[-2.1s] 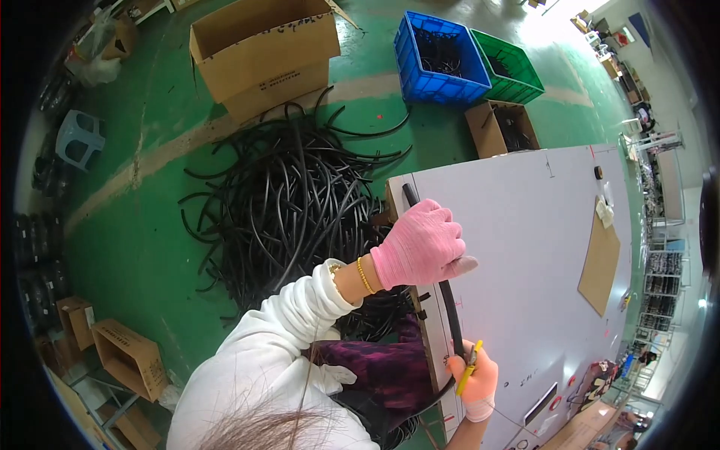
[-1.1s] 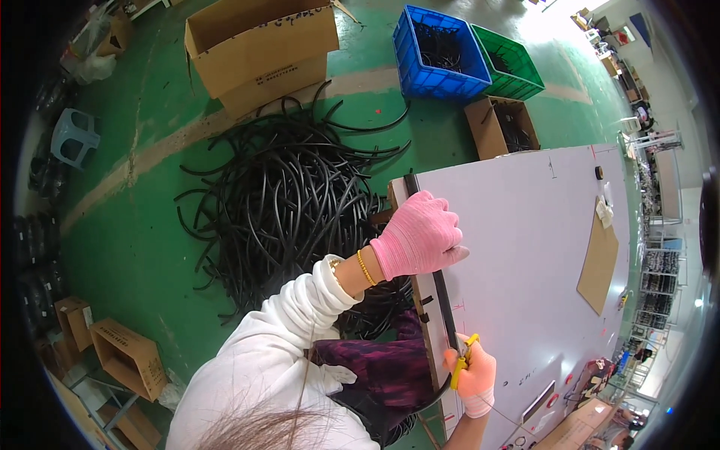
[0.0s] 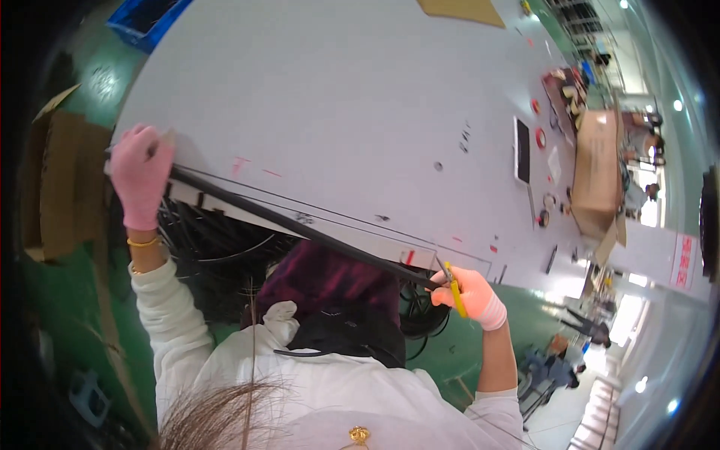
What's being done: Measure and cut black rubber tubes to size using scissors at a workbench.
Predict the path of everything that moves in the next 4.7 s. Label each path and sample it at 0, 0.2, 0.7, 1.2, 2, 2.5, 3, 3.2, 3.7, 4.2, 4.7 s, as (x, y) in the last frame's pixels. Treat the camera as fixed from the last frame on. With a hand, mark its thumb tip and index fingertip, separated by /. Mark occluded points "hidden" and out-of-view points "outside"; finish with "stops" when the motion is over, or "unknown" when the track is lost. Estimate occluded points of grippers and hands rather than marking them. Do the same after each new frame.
yellow-handled scissors: (452, 283) (455, 274) (439, 248) (580, 250) (432, 243) (422, 239) (418, 233) (422, 235) (424, 234) (427, 242) (417, 338)
black rubber tube: (281, 222) (301, 225) (307, 219) (358, 202) (307, 217) (303, 218) (338, 218) (334, 220) (312, 217) (311, 225) (337, 254)
left hand: (165, 137)/(148, 153) (160, 132)/(139, 151) (152, 131)/(132, 149) (146, 124)/(130, 144) (151, 128)/(132, 149) (137, 132)/(133, 131) unknown
right hand: (433, 294)/(432, 282) (444, 283)/(442, 274) (438, 259)/(444, 259) (542, 270)/(540, 259) (432, 255)/(439, 244) (425, 250)/(431, 239) (427, 248)/(432, 241) (423, 245)/(427, 233) (428, 248)/(436, 238) (433, 253)/(441, 242) (409, 348)/(400, 333)

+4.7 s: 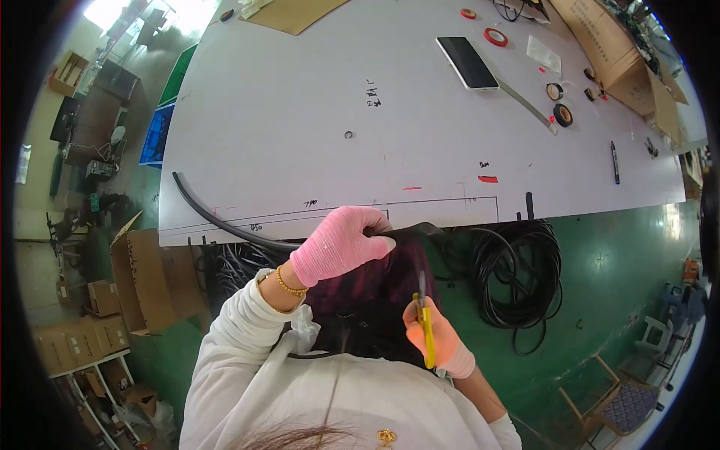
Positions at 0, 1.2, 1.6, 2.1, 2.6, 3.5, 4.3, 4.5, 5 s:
yellow-handled scissors: (425, 317) (411, 304) (470, 300) (466, 269) (428, 306) hidden (489, 255) (312, 261) (322, 221)
black rubber tube: (261, 241) (251, 243) (241, 243) (130, 275) hidden hidden hidden hidden hidden
black rubber tube: hidden hidden hidden (464, 236) (106, 58) hidden (221, 280) (233, 252) (223, 230)
left hand: (381, 246)/(380, 240) (385, 261)/(418, 247) (386, 261)/(414, 251) (261, 289)/(231, 236) unknown
right hand: (404, 328)/(411, 316) (387, 310)/(395, 322) (435, 287)/(438, 272) (412, 260)/(415, 252) (392, 302)/(386, 275) unknown

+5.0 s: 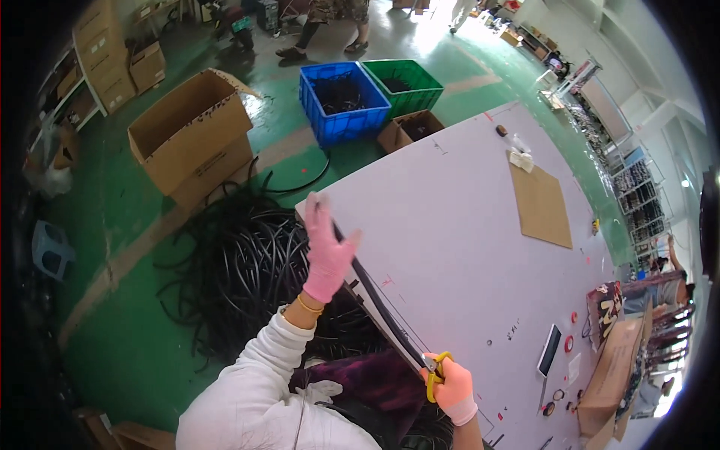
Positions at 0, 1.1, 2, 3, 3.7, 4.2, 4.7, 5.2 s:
yellow-handled scissors: (434, 370) (451, 357) (445, 352) (440, 353) (478, 414) (466, 400) (468, 404) (456, 395)
black rubber tube: (372, 295) (381, 284) (379, 283) (375, 281) (391, 327) (399, 338) (402, 340) (389, 339)
left hand: (349, 224)/(340, 206) (371, 233)/(353, 238) (365, 232)/(350, 237) (358, 230)/(348, 237) (332, 219)/(324, 219) (323, 205)/(309, 206) (323, 206)/(309, 208) unknown
right hand: (423, 373)/(428, 360) (439, 353)/(436, 343) (437, 353)/(437, 343) (429, 353)/(432, 340) (462, 414)/(459, 412) (460, 404)/(468, 401) (461, 404)/(463, 399) (457, 406)/(461, 402)

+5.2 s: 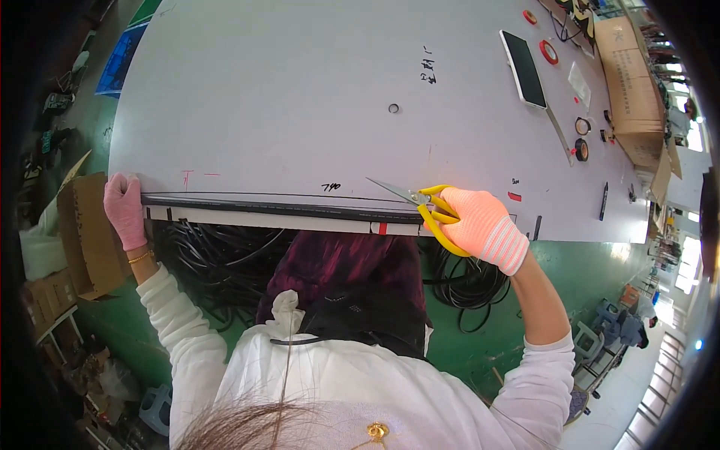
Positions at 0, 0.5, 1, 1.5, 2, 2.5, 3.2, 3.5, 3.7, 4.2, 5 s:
yellow-handled scissors: (428, 205) (429, 203) (430, 203) (451, 206) (432, 203) (432, 203) (424, 200) (419, 195) (415, 190) (414, 184) (417, 294)
black rubber tube: (279, 208) (279, 210) (279, 209) (276, 198) (280, 206) (279, 206) (279, 204) (268, 198) (265, 194) (265, 193) (285, 238)
right hand: (438, 220)/(443, 209) (432, 222)/(440, 203) (433, 220)/(441, 203) (434, 217)/(438, 210) (428, 220)/(445, 208) (430, 225)/(451, 211) (433, 217)/(450, 207) (432, 214)/(448, 205) (423, 211)/(441, 200) (424, 209)/(439, 203) (391, 308)/(400, 295)

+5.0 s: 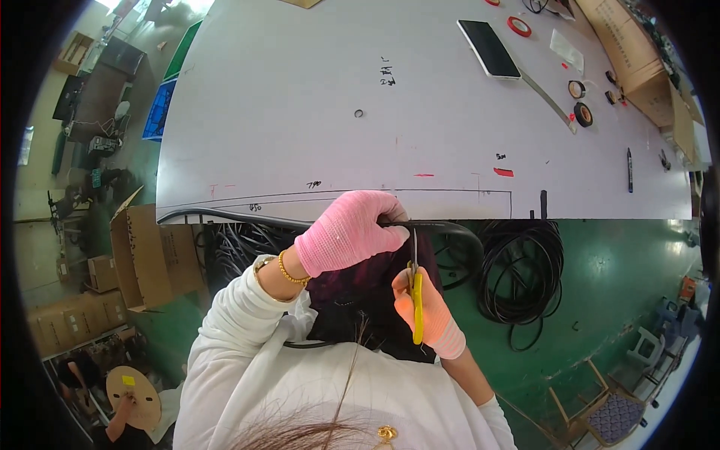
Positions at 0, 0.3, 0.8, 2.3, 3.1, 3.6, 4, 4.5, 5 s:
yellow-handled scissors: (415, 287) (415, 288) (414, 289) (394, 269) (362, 207) (357, 201) (344, 209) (452, 207) (437, 198)
black rubber tube: hidden hidden hidden (329, 230) (240, 195) (235, 194) (231, 202) (268, 210) (277, 200)
left hand: (395, 235)/(393, 225) (397, 236)/(394, 227) (396, 234)/(396, 227) (305, 253)/(329, 240) (193, 183)/(193, 197) (187, 186)/(191, 198) (190, 192)/(189, 199) (181, 196)/(173, 206) (181, 194)/(172, 207)
right hand: (387, 299)/(399, 289) (404, 275)/(391, 286) (409, 273)/(392, 290) (387, 272)/(367, 249) (368, 217)/(354, 207) (355, 216)/(335, 194) (342, 218)/(327, 199) (439, 220)/(448, 218) (420, 210)/(433, 208)

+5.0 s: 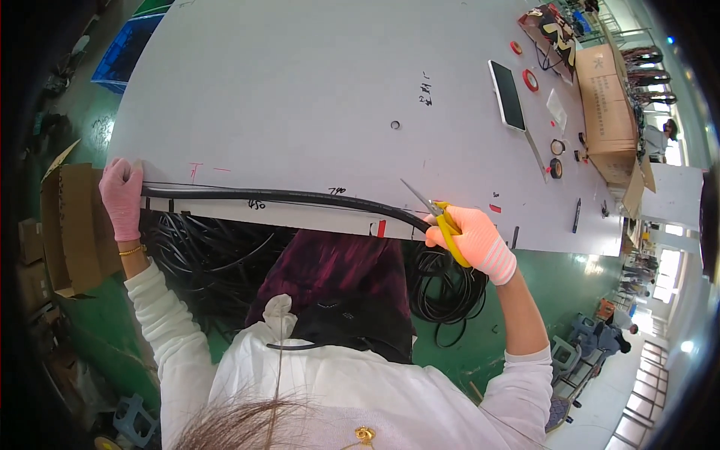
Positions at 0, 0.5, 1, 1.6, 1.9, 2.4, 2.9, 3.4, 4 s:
yellow-handled scissors: (443, 222) (429, 215) (427, 217) (418, 212) (415, 210) (409, 206) (413, 207) (426, 305) (402, 298)
black rubber tube: (276, 196) (276, 209) (271, 211) (259, 205) (259, 203) (266, 197) (270, 208) (318, 240) (331, 251)
left hand: (135, 162)/(123, 179) (135, 163)/(122, 180) (136, 168)/(126, 184) (143, 168)/(136, 180) (268, 191)/(263, 181) (399, 230)/(394, 216) (398, 230)/(391, 214) (401, 244)/(396, 235) (413, 259)/(408, 251)
right hand: (428, 231)/(434, 229) (421, 226)/(435, 223) (420, 225)/(430, 221) (415, 223)/(423, 214) (414, 220)/(427, 216) (412, 219)/(428, 217) (419, 223)/(429, 220) (414, 307)/(409, 300) (384, 301)/(382, 294)

